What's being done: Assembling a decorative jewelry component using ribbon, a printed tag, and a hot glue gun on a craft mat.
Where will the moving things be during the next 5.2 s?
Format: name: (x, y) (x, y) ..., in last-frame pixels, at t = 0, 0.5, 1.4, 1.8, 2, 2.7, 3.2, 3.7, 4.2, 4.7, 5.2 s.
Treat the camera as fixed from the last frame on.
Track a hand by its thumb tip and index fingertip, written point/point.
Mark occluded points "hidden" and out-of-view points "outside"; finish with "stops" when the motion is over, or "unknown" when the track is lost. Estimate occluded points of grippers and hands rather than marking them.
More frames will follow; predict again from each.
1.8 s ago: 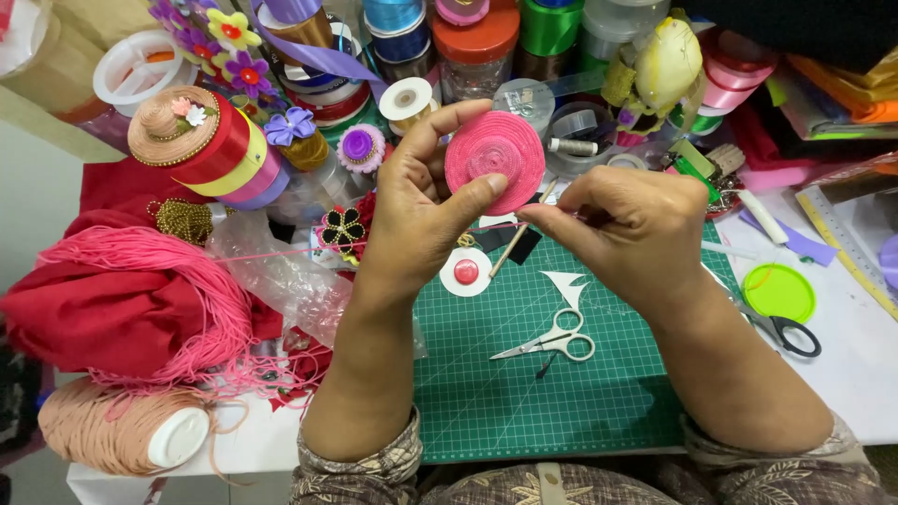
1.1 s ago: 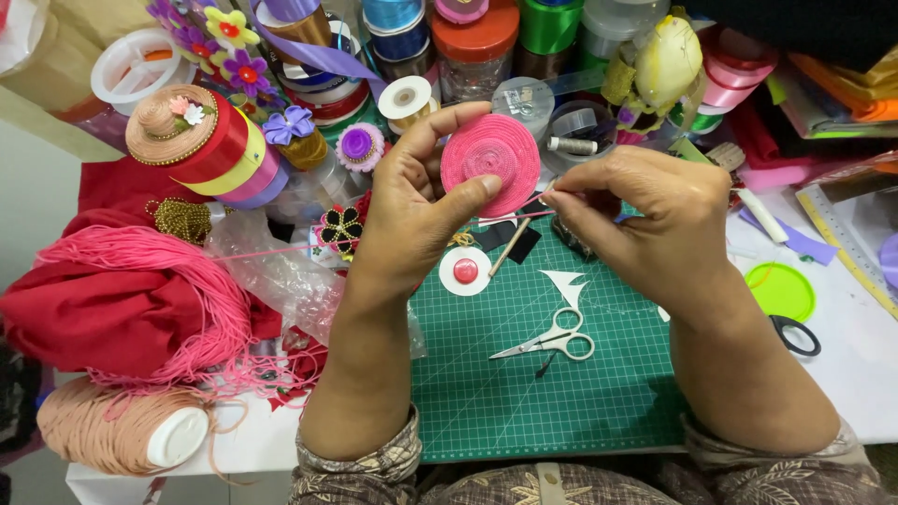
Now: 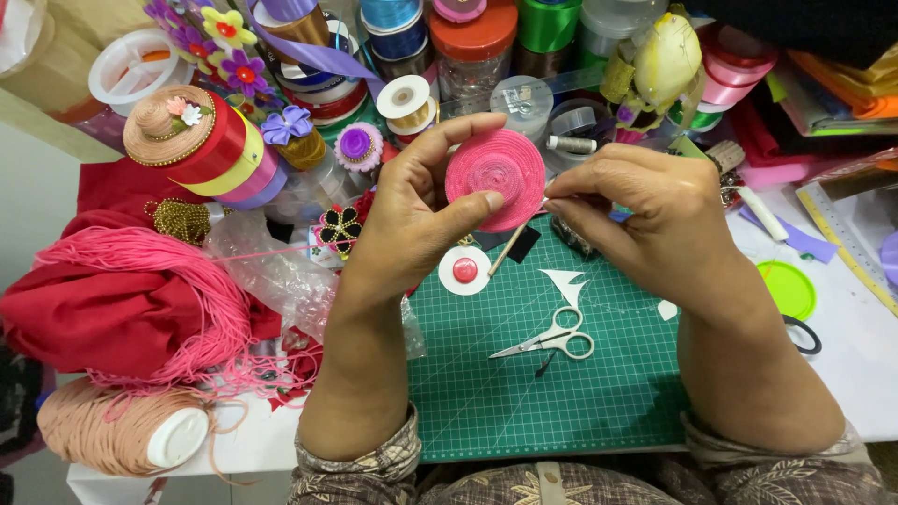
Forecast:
pink cord-coiled hat-shaped disc: (495, 178) (494, 181) (497, 179) (498, 166) (498, 172) (492, 175) (496, 178) (499, 178) (498, 179) (509, 188) (514, 187)
pink cord strand: (544, 206) (543, 208) (543, 209) (529, 218) (530, 215) (538, 207) (541, 207) (544, 207) (544, 206) (547, 197) (558, 178)
left hand: (501, 195)/(500, 121) (499, 198)/(502, 124) (503, 188)/(484, 137) (510, 182)/(494, 110) (510, 186)/(497, 113) (504, 189)/(497, 117) (508, 193)/(501, 119) (511, 193)/(506, 119) (510, 188)/(503, 123) (506, 184)/(509, 159) (523, 225)/(527, 171)
right hand: (544, 199)/(548, 191) (539, 200)/(552, 192) (539, 204)/(552, 199) (528, 202)/(548, 205) (523, 213)/(541, 202) (539, 200)/(560, 200) (538, 201)/(561, 199) (538, 200)/(563, 200) (536, 199)/(560, 197) (541, 194)/(552, 185) (561, 170)/(567, 167)

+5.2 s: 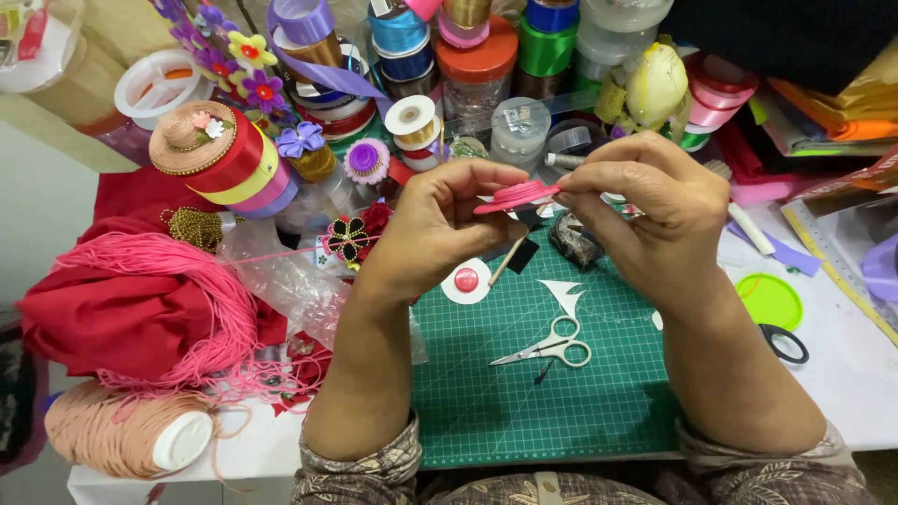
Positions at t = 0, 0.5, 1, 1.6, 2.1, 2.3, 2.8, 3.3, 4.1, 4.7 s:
pink cord-coiled hat-shaped disc: (516, 198) (513, 186) (504, 206) (501, 220) (501, 219) (496, 214) (499, 212) (504, 210) (510, 207) (508, 218)
pink cord strand: (557, 189) (558, 178) (543, 193) (537, 202) (532, 198) (529, 196) (535, 192) (538, 188) (549, 185) (548, 219)
left hand: (524, 233)/(528, 183) (512, 201)/(520, 175) (522, 211)/(508, 162) (520, 202)/(515, 179) (527, 205)/(525, 195) (518, 197)/(515, 187) (517, 194)/(516, 180) (515, 190)/(515, 182) (506, 204)/(487, 123) (484, 216)/(516, 143)
right hand: (560, 182)/(565, 179) (558, 177)/(563, 180) (540, 194)/(543, 196) (534, 203)/(540, 206) (527, 199)/(534, 195) (522, 203)/(534, 188) (531, 191)/(540, 180) (541, 186)/(540, 183) (548, 185)/(552, 178) (545, 222)/(565, 213)

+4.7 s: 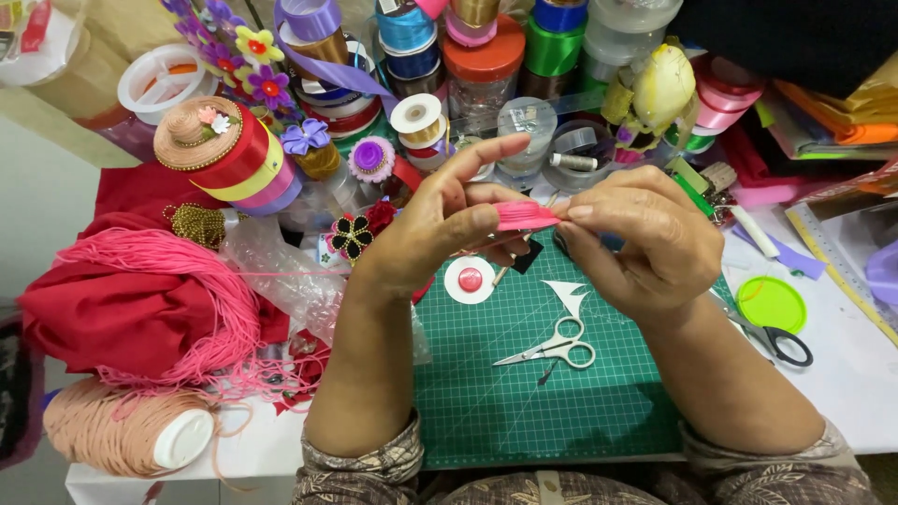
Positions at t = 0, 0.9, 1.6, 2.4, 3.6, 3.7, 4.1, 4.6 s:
pink cord-coiled hat-shaped disc: (519, 217) (511, 218) (523, 211) (517, 192) (478, 164) (484, 162) (510, 167) (562, 193)
pink cord strand: (560, 219) (542, 219) (547, 208) (575, 177) (526, 231) (522, 239) (550, 209) (583, 229)
left hand: (496, 215)/(526, 142) (529, 221)/(545, 145) (518, 195)/(543, 142) (506, 185)/(486, 113) (470, 148)/(434, 89) (480, 155)/(448, 92) (514, 183)/(476, 114) (569, 214)/(541, 145)
right hand: (557, 221)/(577, 213) (540, 225)/(557, 215) (542, 214)/(561, 200) (569, 191)/(587, 186) (517, 234)/(515, 196) (513, 239)/(513, 207) (545, 218)/(540, 185) (570, 220)/(577, 210)

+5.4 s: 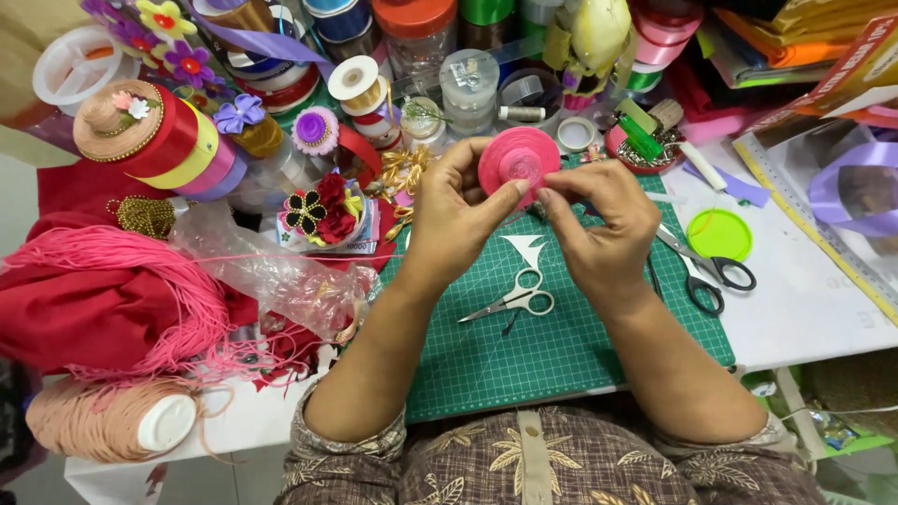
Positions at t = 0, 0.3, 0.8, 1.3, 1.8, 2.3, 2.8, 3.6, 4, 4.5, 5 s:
pink cord-coiled hat-shaped disc: (519, 166) (515, 179) (433, 205) (425, 214) (434, 225) (435, 231) stops
blue hot glue gun: (608, 195) (608, 195) (608, 195) (590, 198) (580, 255) (530, 303) (531, 305) (531, 306) (533, 306) (535, 307) (544, 304)
pink cord strand: (542, 188) (536, 198) (416, 268) stops
left hand: (533, 184)/(520, 144) (527, 198)/(514, 165) (436, 217)/(424, 188) (419, 224)/(416, 198) (426, 235)/(418, 204) (428, 243)/(416, 207) stops
right hand: (540, 183)/(546, 174) (535, 191)/(535, 191) (669, 231)/(662, 244) (590, 229)/(604, 225) (589, 278)/(590, 250) (540, 321)/(543, 303) (537, 320)/(542, 305) (535, 317)/(540, 305) (536, 317)/(540, 305) stops

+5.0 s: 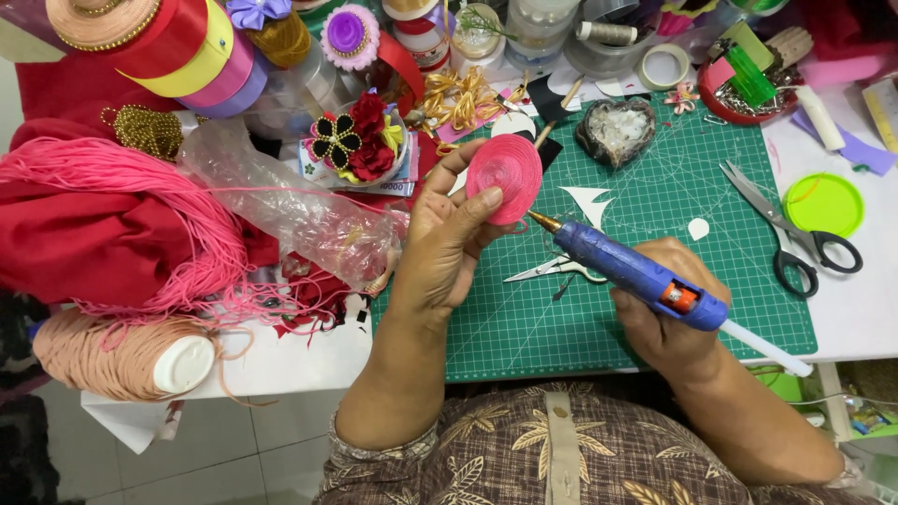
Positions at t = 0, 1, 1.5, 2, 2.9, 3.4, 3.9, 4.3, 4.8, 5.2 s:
pink cord-coiled hat-shaped disc: (504, 180) (510, 183) (513, 186) (515, 188) (523, 195) (496, 176) (477, 168) stops
blue hot glue gun: (644, 276) (660, 272) (665, 272) (670, 269) (703, 207) (673, 136) (679, 158) stops
left hand: (497, 193)/(480, 145) (503, 196)/(493, 147) (505, 200)/(497, 147) (507, 202)/(501, 148) (514, 209)/(510, 151) (497, 195)/(454, 137) (485, 186)/(440, 139) (489, 178)/(442, 132) stops
right hand: (620, 288)/(624, 272) (631, 285)/(636, 266) (640, 282)/(643, 270) (640, 282)/(647, 264) (672, 226)/(684, 224) (661, 155)/(671, 167) (686, 184)/(802, 105) (518, 272)/(531, 200) (575, 178)/(613, 150) (505, 240)/(508, 230)

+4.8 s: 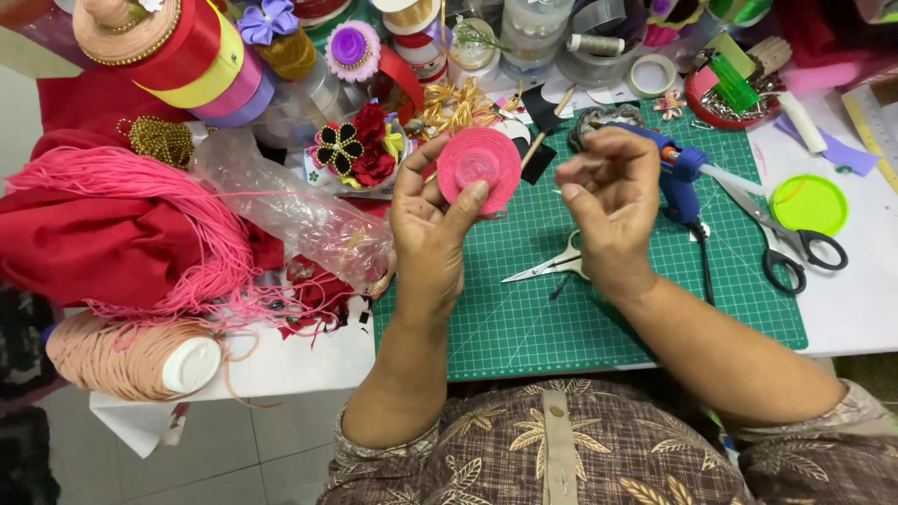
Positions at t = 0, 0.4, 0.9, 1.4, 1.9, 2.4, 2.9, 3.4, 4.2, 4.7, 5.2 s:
pink cord-coiled hat-shaped disc: (478, 171) (479, 169) (485, 174) (495, 181) (500, 184) (501, 187) (504, 189) (504, 191) (504, 196) (508, 200) (511, 221)
pink cord strand: (500, 215) (509, 232) (537, 208) (539, 207) (541, 206) (543, 207) (543, 212) (540, 217) (548, 215) (549, 221) (554, 233)
left hand: (482, 181)/(444, 139) (482, 180)/(443, 139) (493, 188)/(455, 138) (503, 197)/(469, 144) (505, 199)/(473, 144) (506, 201)/(478, 145) (505, 201)/(483, 141) (514, 199)/(486, 139) (509, 203)/(486, 143) (512, 211)/(494, 148) (513, 227)/(508, 159)
right hand: (566, 179)/(601, 151) (501, 239)/(504, 230) (539, 209)/(540, 199) (542, 203)/(542, 193) (544, 201)/(546, 192) (542, 204)/(547, 193) (540, 211)/(547, 199) (537, 214)/(544, 205) (549, 207)/(546, 204) (549, 218)/(552, 212) (548, 231)/(557, 226)

